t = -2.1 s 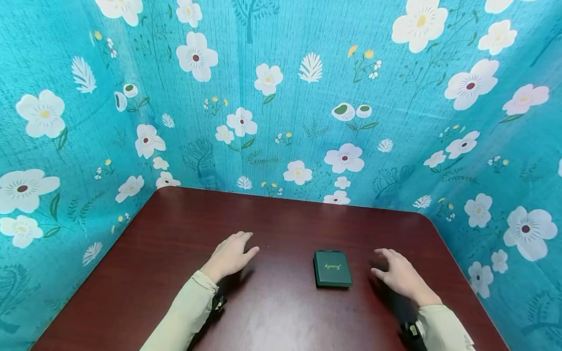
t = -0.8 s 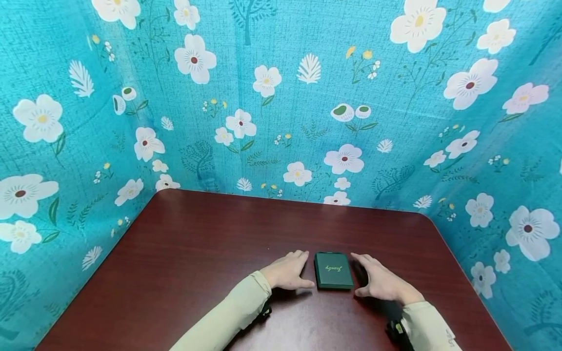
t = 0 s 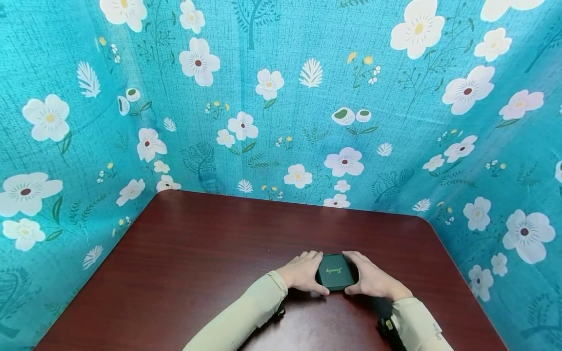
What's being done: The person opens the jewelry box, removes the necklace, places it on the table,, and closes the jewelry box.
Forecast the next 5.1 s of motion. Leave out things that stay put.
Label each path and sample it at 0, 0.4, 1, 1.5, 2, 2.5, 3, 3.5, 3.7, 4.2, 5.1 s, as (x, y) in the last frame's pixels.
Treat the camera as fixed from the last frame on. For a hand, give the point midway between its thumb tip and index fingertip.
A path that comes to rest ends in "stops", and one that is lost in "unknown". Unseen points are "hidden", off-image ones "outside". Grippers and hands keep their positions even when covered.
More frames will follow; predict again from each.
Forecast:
green jewelry box lid with gold lettering: (335, 271) (334, 271) (330, 273) (326, 273) (320, 276) (309, 277) (298, 280) (288, 284) (286, 285) (284, 285) (292, 271)
left hand: (331, 272) (330, 273) (325, 274) (320, 275) (314, 278) (303, 279) (290, 281) (279, 284) (278, 286) (276, 287) (283, 271)
right hand: (347, 272) (345, 273) (340, 274) (336, 277) (329, 281) (319, 281) (309, 284) (302, 287) (300, 289) (299, 289) (306, 276)

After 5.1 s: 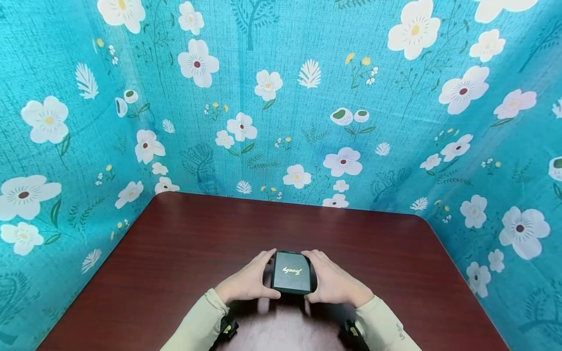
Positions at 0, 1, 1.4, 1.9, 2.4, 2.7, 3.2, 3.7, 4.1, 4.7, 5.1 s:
green jewelry box lid with gold lettering: (292, 271) (296, 264) stops
left hand: (284, 271) (291, 265) stops
right hand: (306, 275) (309, 267) stops

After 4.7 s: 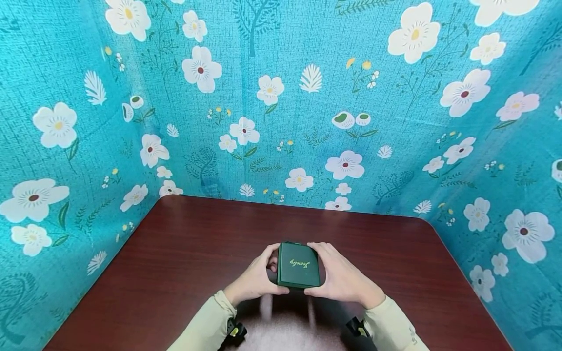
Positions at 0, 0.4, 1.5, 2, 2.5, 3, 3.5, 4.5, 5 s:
green jewelry box lid with gold lettering: (299, 263) (298, 264) (300, 263) (303, 261) (307, 262) (312, 262) (318, 261) (337, 267) (350, 270)
dark green jewelry box base: hidden hidden (295, 267) (291, 266) (287, 265) (285, 265) (285, 264) (279, 266) (270, 269)
silver necklace on black pad: hidden hidden hidden hidden (283, 260) (283, 260) (284, 261) (279, 264) (270, 266)
left hand: (293, 267) (292, 266) (291, 267) (289, 268) (286, 267) (283, 265) (282, 265) (275, 266) (266, 268)
right hand: (308, 268) (309, 267) (310, 267) (312, 265) (317, 265) (321, 265) (329, 264) (348, 270) (361, 274)

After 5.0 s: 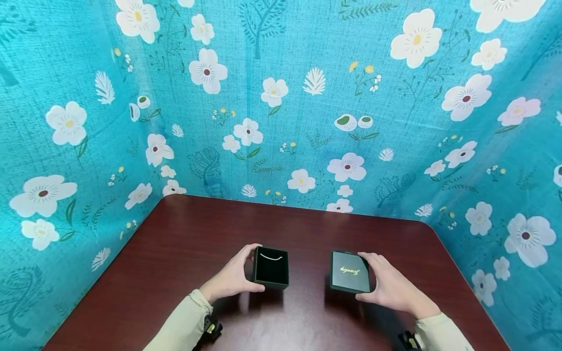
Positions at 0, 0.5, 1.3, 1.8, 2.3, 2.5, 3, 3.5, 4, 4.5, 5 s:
green jewelry box lid with gold lettering: (350, 271) (361, 274) (367, 279) (368, 282) stops
dark green jewelry box base: (271, 268) (266, 267) (264, 269) (265, 273) (263, 275) (262, 276) (261, 277) stops
silver necklace on black pad: (271, 265) (266, 265) (264, 267) (265, 271) (263, 273) (263, 274) (261, 274) stops
left hand: (268, 267) (263, 266) (262, 268) (264, 272) (263, 273) (263, 274) (260, 273) (258, 276) (256, 278) stops
right hand: (361, 275) (372, 278) (377, 282) (377, 285) (378, 287) (378, 288) (380, 290) stops

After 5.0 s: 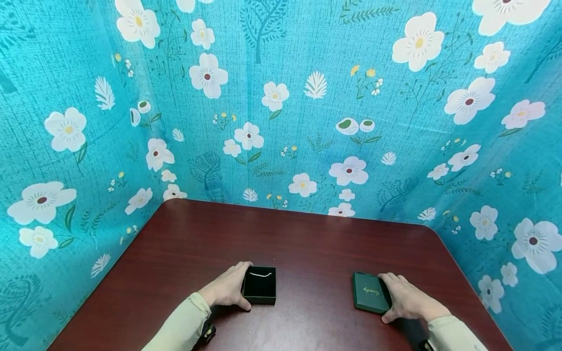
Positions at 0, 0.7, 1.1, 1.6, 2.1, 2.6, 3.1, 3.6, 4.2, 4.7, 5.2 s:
right hand: (383, 299) (383, 299) (383, 298) (361, 288) (325, 286) (290, 282) (277, 278) (275, 278) stops

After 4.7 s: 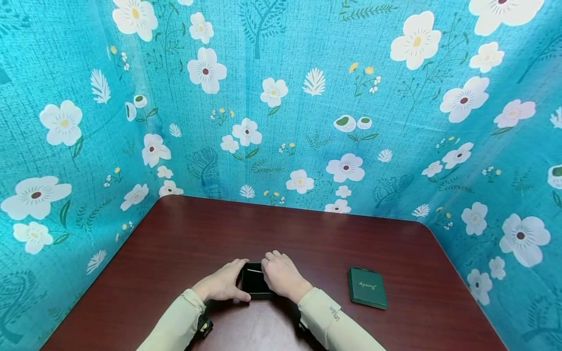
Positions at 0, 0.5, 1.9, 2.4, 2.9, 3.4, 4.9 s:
left hand: (254, 278) (254, 279) (254, 278) (254, 278) (254, 279) (254, 279) (256, 264)
right hand: (270, 273) (270, 272) (268, 265) (270, 265) (270, 266) (269, 269) (274, 256)

